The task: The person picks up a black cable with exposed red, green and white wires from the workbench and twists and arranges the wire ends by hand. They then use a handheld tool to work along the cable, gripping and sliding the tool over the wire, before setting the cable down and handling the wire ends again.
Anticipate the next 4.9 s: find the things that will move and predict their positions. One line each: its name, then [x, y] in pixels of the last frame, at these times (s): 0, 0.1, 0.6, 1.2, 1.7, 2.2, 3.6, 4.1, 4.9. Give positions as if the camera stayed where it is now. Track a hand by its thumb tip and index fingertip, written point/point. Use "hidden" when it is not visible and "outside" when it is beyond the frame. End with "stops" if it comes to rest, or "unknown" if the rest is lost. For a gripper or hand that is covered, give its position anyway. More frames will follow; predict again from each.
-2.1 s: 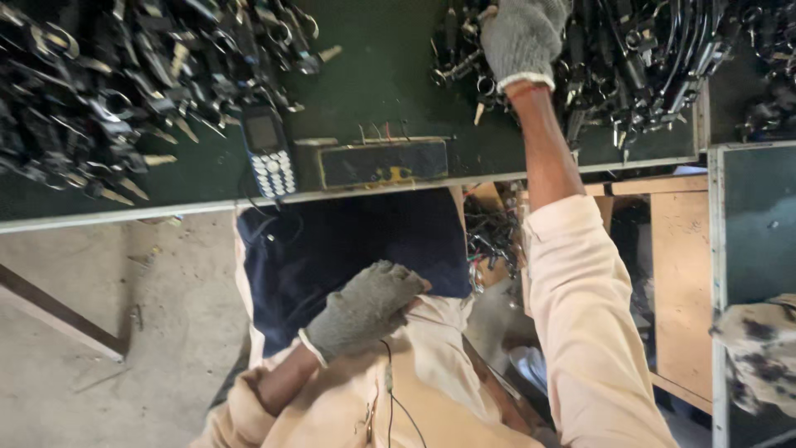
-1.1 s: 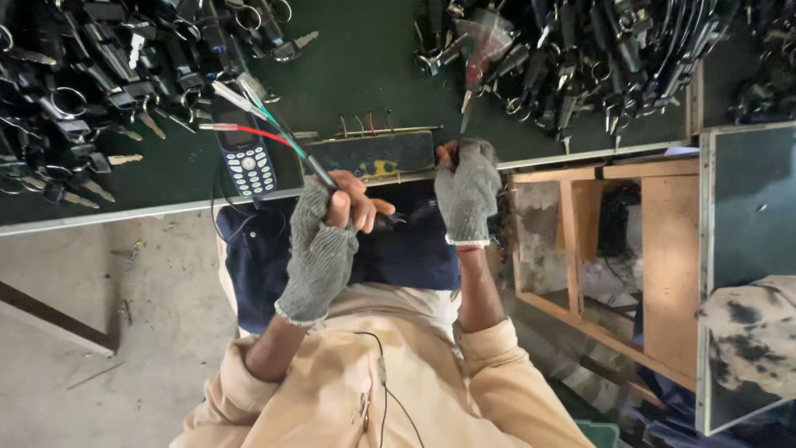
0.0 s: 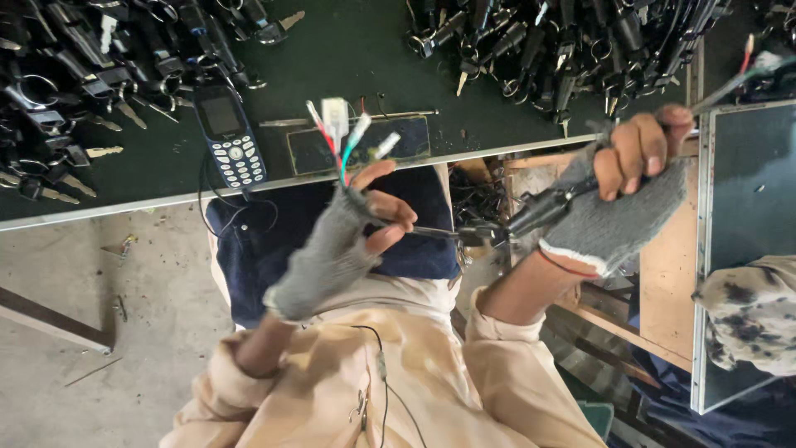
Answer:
black ignition switch with cable and keys: [392, 225] [409, 228] [416, 234] [310, 213] [292, 198] [292, 192] [325, 218] [311, 226] [325, 200]
black ignition switch with cable and keys: [566, 197] [579, 198] [552, 160] [512, 208] [439, 230] [456, 218] [456, 226] stops
left hand: [396, 240]/[383, 178] [406, 231]/[379, 159] [458, 245]/[468, 209] [362, 213]/[378, 182] [311, 202]/[328, 180] [305, 187]/[317, 173] [376, 204]/[356, 187] [365, 218]/[362, 186] [392, 198]/[356, 177]
right hand: [694, 132]/[680, 132] [703, 126]/[694, 125] [636, 112]/[634, 114] [628, 185]/[592, 189] [383, 235]/[381, 191] [410, 221]/[395, 209] [422, 195]/[417, 197] [412, 210]/[413, 209] [418, 212]/[426, 205]

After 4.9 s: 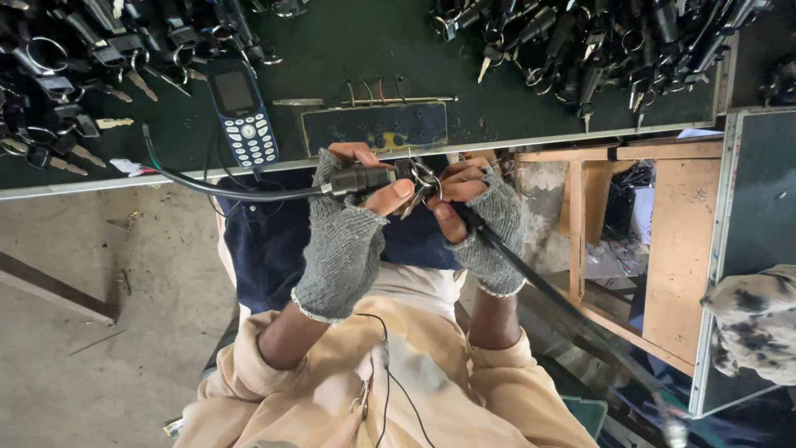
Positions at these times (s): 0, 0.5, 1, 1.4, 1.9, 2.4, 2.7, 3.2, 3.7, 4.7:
black ignition switch with cable and keys: [336, 185] [336, 183] [336, 202] [340, 207] [328, 196] [318, 196] [309, 194] [316, 183] [322, 204] [382, 190]
black ignition switch with cable and keys: [473, 221] [459, 244] [483, 241] [471, 242] [458, 239] [487, 229] [479, 230] [495, 228] [449, 230] [557, 187]
left hand: [406, 187]/[369, 163] [406, 187]/[362, 139] [413, 205]/[375, 175] [414, 205]/[378, 175] [384, 205]/[360, 172] [376, 195]/[364, 174] [361, 188]/[352, 177] [337, 175]/[353, 160] [349, 203]/[364, 197] [430, 234]/[427, 223]
right hand: [432, 203]/[440, 197] [414, 208]/[425, 202] [439, 203]/[446, 200] [428, 203]/[436, 203] [421, 199]/[430, 202] [441, 203]/[437, 203] [434, 207]/[434, 206] [457, 194]/[449, 195] [419, 190]/[423, 181] [615, 134]/[574, 167]

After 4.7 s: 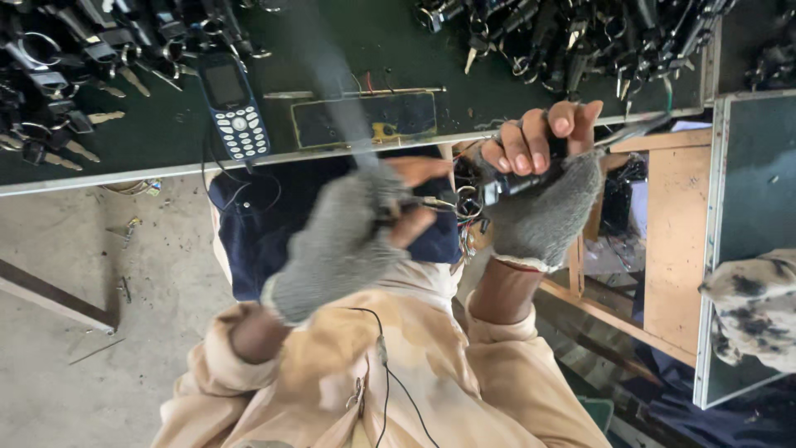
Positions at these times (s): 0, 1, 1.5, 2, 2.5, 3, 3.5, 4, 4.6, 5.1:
black ignition switch with cable and keys: [371, 174] [357, 197] [359, 187] [352, 189] [362, 189] [368, 206] [322, 200] [347, 195] [371, 204] [389, 213]
black ignition switch with cable and keys: [547, 168] [543, 185] [524, 198] [502, 205] [502, 186] [503, 231] [489, 201] [483, 226] [510, 187] [504, 176]
left hand: [421, 217]/[417, 207] [416, 197]/[393, 148] [397, 181]/[397, 177] [393, 192]/[398, 189] [399, 204]/[395, 202] [396, 230]/[379, 234] [362, 207]/[357, 208] [396, 195]/[386, 193] [410, 219]/[406, 191] [415, 216]/[404, 195]
right hand: [603, 112]/[563, 146] [603, 143]/[566, 159] [574, 165]/[530, 175] [527, 181]/[489, 183] [533, 162]/[495, 167] [551, 226]/[512, 213] [529, 175]/[485, 185] [519, 215]/[481, 205] [565, 155]/[524, 158] [556, 142]/[520, 144]

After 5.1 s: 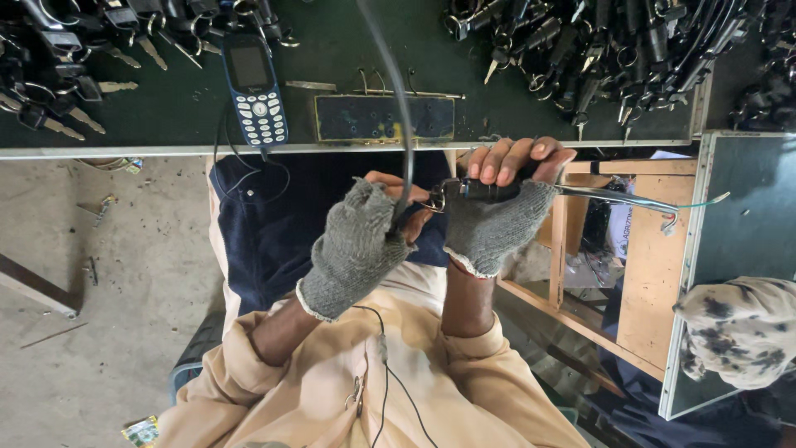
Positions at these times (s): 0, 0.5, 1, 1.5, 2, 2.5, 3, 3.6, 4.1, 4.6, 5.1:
black ignition switch with cable and keys: [399, 214] [334, 193] [55, 276] [228, 202] [367, 189] [433, 224] [509, 143] [465, 237] [463, 235] [471, 267] [416, 213]
black ignition switch with cable and keys: [516, 187] [516, 183] [628, 186] outside hidden hidden hidden hidden hidden hidden hidden
left hand: [424, 219]/[416, 197] [364, 180]/[355, 170] outside [269, 204]/[252, 168] [379, 190]/[374, 182] [422, 245]/[416, 221] outside [452, 261]/[454, 207] [461, 252]/[467, 221] [458, 280]/[483, 257] [404, 249]/[415, 231]
right hand: [569, 159]/[536, 157] [566, 155]/[540, 156] [705, 184]/[672, 170] outside [370, 236]/[365, 222] [443, 230]/[440, 202] [549, 159]/[526, 177] [490, 241]/[496, 210] [499, 241]/[502, 216] [492, 277]/[480, 254] [502, 200]/[471, 183]

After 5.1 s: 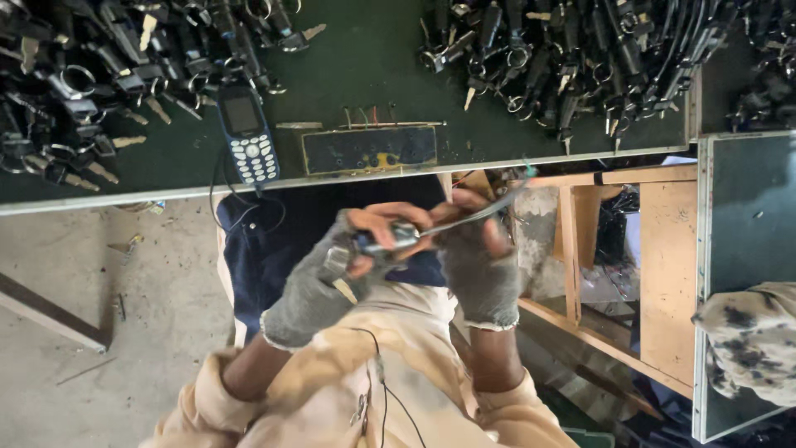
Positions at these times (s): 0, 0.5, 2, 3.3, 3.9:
black ignition switch with cable and keys: [404, 235] [419, 221] [415, 238] [395, 32] [395, 32]
left hand: [384, 271]/[396, 253] [414, 275]/[415, 234] [409, 257]/[424, 240] [338, 174]/[341, 150] [389, 192]/[392, 169]
right hand: [486, 218]/[458, 203] [442, 192]/[422, 172] [417, 301]/[402, 240] [477, 110]/[476, 106] [472, 13]/outside

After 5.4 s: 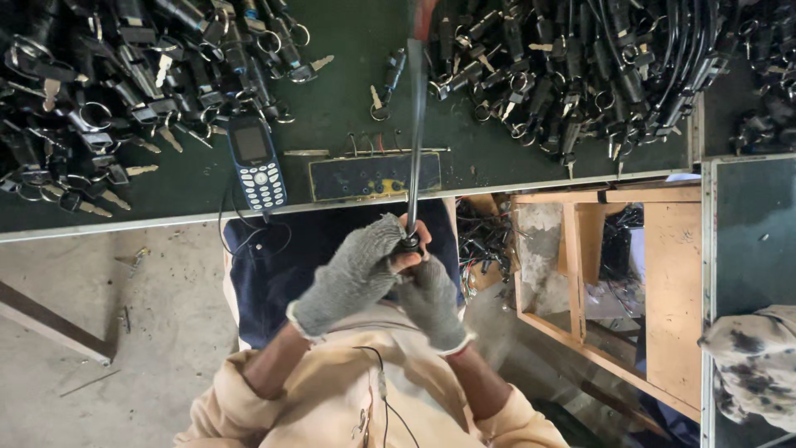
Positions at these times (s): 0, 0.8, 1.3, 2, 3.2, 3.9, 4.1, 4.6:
black ignition switch with cable and keys: [410, 239] [419, 239] [397, 203] [433, 225] [418, 227] [405, 77] stops
black ignition switch with cable and keys: hidden hidden hidden hidden hidden [539, 38] [566, 88] [424, 255]
metal keys on a ring: hidden [428, 271] [535, 265] [498, 281] hidden [391, 118] stops
left hand: [422, 258]/[423, 240] [430, 253]/[435, 236] [395, 219]/[416, 196] [438, 237]/[452, 220] [421, 246]/[413, 219] [419, 277]/[423, 268] [403, 239]/[407, 204] [429, 276]/[436, 267]
right hand: [399, 269]/[395, 258] [410, 283]/[409, 272] [506, 262]/[494, 249] [456, 261]/[457, 251] [573, 176]/[541, 120] outside [577, 74]/[535, 75] [409, 293]/[400, 270]

